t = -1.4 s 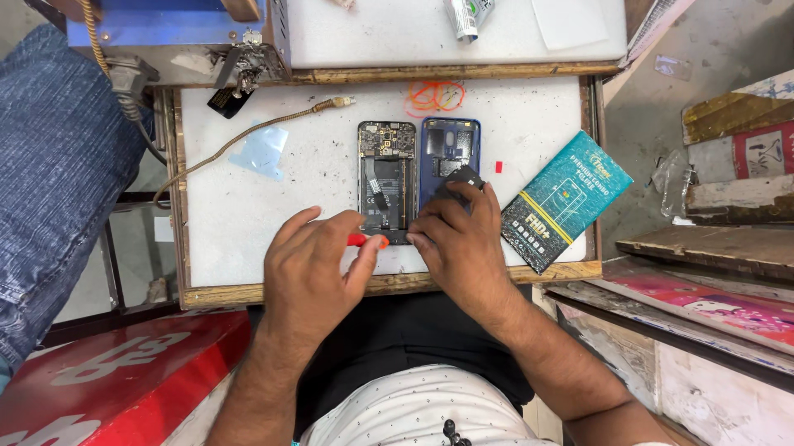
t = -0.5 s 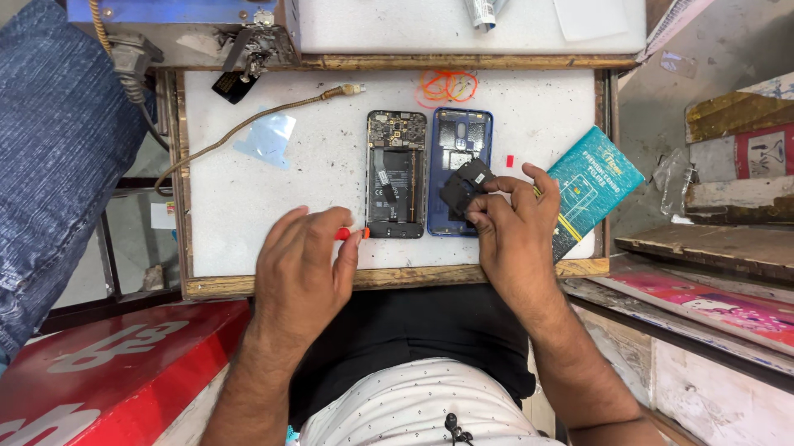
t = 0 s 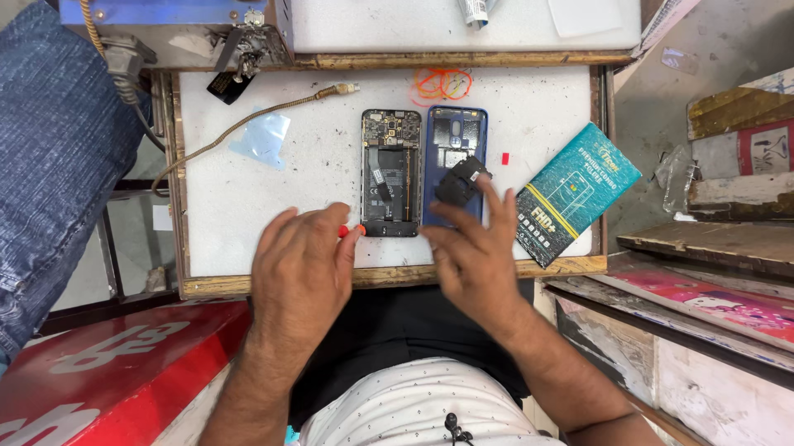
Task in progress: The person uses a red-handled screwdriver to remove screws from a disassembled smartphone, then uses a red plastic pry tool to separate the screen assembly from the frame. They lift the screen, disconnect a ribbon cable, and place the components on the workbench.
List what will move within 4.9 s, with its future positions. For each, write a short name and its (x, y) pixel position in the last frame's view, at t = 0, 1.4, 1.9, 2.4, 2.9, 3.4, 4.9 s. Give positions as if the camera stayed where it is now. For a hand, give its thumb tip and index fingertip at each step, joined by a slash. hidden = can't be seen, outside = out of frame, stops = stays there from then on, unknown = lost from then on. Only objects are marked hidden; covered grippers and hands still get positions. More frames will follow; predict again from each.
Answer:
red-handled screwdriver: (344, 230) hidden hidden (342, 216) (339, 211) (331, 227) (307, 230)
left hand: (361, 238)/(347, 207) (354, 227)/(360, 202) (361, 214)/(352, 186) (361, 224)/(345, 196) (360, 223)/(341, 188) (350, 229)/(329, 202) (328, 228)/(299, 200)
right hand: (439, 245)/(424, 233) (410, 248)/(399, 229) (408, 240)/(398, 222) (391, 243)/(384, 223) (376, 235)/(375, 215) (369, 234)/(360, 217) (369, 228)/(367, 218)

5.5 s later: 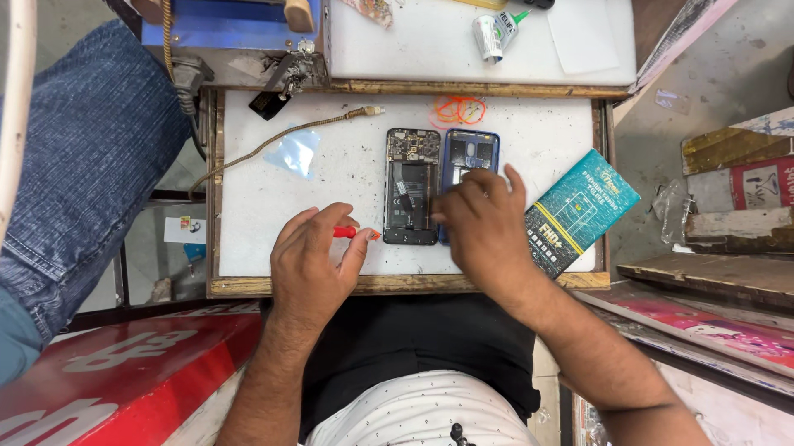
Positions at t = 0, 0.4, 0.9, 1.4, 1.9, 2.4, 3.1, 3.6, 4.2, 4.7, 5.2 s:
red-handled screwdriver: (346, 232) (347, 229) (374, 233) (387, 235) hidden hidden hidden (405, 233) (382, 229) (403, 233) (393, 231)
left hand: (366, 233)/(345, 206) (369, 228)/(346, 198) (393, 238)/(375, 206) (399, 239)/(401, 215) (421, 231)/(419, 216) (404, 241)/(427, 211) (413, 233)/(425, 208) (415, 238)/(410, 208) (394, 230)/(385, 195) (416, 236)/(405, 204) (406, 233)/(399, 200)
right hand: (443, 215)/(439, 207) (401, 249)/(401, 232) (466, 218)/(473, 210) (460, 236)/(451, 224) (429, 252)/(422, 234) (431, 255)/(423, 241) (435, 256)/(429, 238) (430, 258)/(427, 237) (431, 251)/(427, 236) (438, 247)/(440, 237) (468, 237)/(460, 222)

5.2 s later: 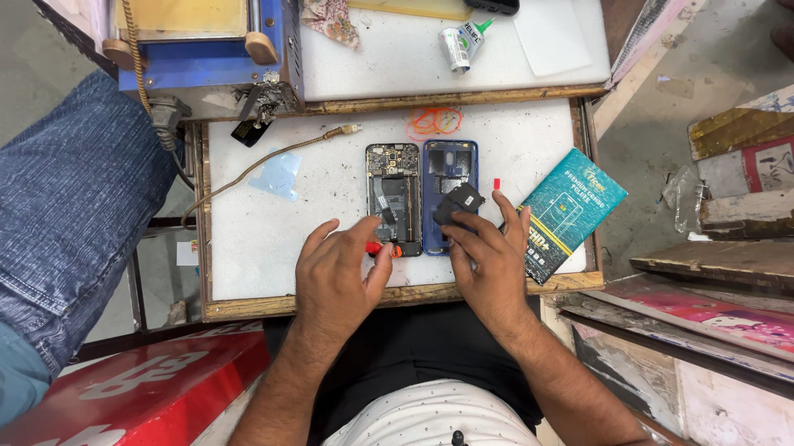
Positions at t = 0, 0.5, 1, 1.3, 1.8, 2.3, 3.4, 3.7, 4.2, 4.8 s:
red-handled screwdriver: (373, 248) hidden hidden hidden hidden (396, 247) (375, 229) (395, 250) (398, 245) (384, 247)
left hand: (388, 248)/(376, 217) (393, 257)/(413, 234) (405, 254)/(421, 224) (395, 254)/(418, 231) (401, 257)/(421, 233) (411, 250)/(400, 222) (389, 246)/(404, 216) (395, 252)/(397, 220) (395, 248)/(396, 236) (398, 247)/(390, 240)
right hand: (454, 245)/(444, 231) (444, 252)/(430, 237) (432, 257)/(425, 219) (429, 257)/(423, 219) (428, 260)/(422, 233) (424, 265)/(422, 240) (439, 251)/(432, 232) (443, 251)/(435, 233) stops

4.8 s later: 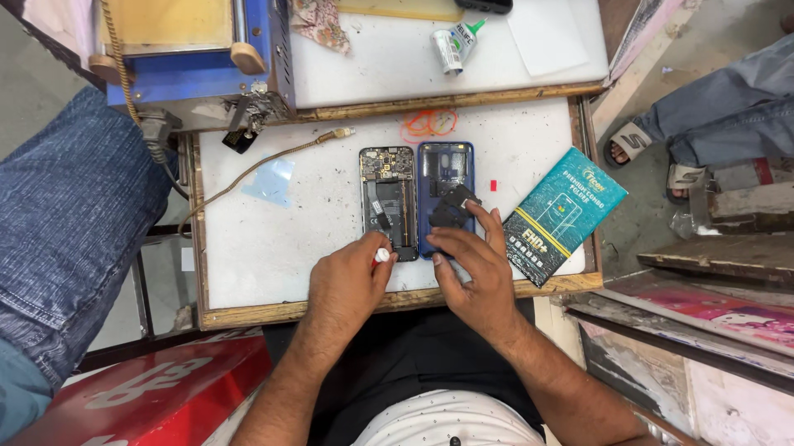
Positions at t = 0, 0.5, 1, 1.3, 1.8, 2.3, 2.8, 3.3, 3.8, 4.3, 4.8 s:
red-handled screwdriver: (378, 258) (394, 262) (378, 249) (333, 248) (342, 235) (348, 235) (325, 236) (325, 234) (328, 236) (353, 245) (379, 254)
left hand: (393, 257)/(385, 251) (391, 260)/(393, 246) (382, 251)/(381, 226) (343, 241)/(339, 235) (350, 229)/(332, 217) (359, 229)/(343, 216) (322, 227)/(313, 215) (320, 227)/(310, 213) (324, 226)/(314, 214) (369, 243)/(345, 220) (398, 256)/(376, 235)
right hand: (439, 258)/(431, 242) (440, 260)/(432, 244) (457, 249)/(451, 235) (417, 268)/(411, 237) (415, 266)/(411, 245) (427, 262)/(420, 243) (412, 261)/(407, 242) (403, 250)/(405, 234) (402, 244)/(407, 231) (448, 237)/(445, 226) (470, 243)/(459, 232)

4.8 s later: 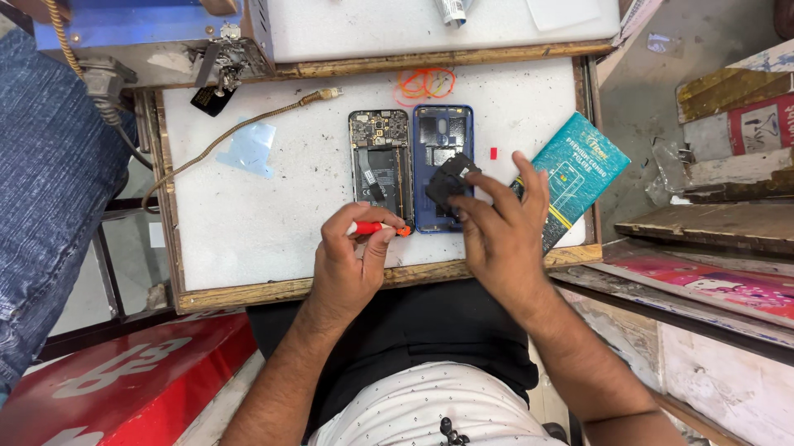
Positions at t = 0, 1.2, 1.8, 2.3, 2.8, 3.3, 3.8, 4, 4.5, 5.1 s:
red-handled screwdriver: (370, 228) hidden hidden hidden hidden hidden hidden hidden (394, 221) (405, 240)
left hand: (389, 230)/(366, 208) (419, 238)/(420, 222) (418, 242)/(441, 222) (419, 241)/(436, 214) (417, 231)/(420, 200) (424, 240)/(420, 214) (419, 234)/(413, 212) (427, 236)/(428, 215) (417, 219)/(402, 193) (400, 243)/(395, 239)

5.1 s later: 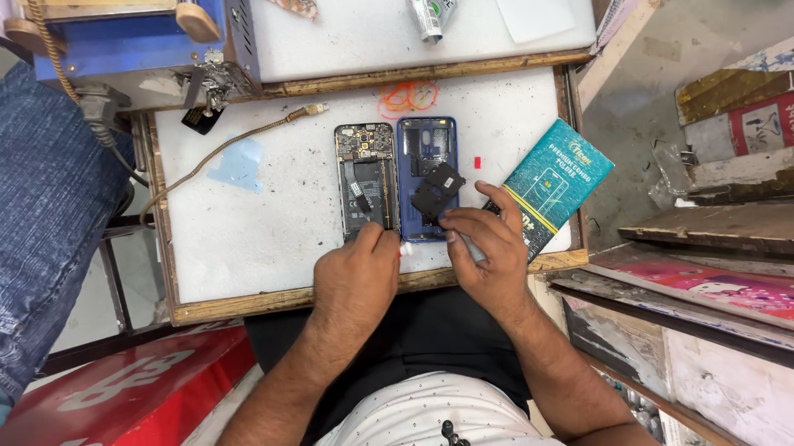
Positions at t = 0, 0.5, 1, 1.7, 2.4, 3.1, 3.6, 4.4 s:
red-handled screwdriver: (401, 249) (409, 243) (427, 236) (359, 256) (363, 236) (397, 235) (358, 251) (334, 194)
small black phone speaker cover: hidden hidden hidden (381, 240) (383, 239) hidden hidden (439, 216)
left hand: (396, 252)/(390, 248) (391, 248)/(388, 242) (412, 241)/(412, 225) (366, 258)/(362, 237) (370, 251)/(352, 231) (390, 248)/(379, 227) (368, 244)/(366, 226) (356, 201)/(328, 160)

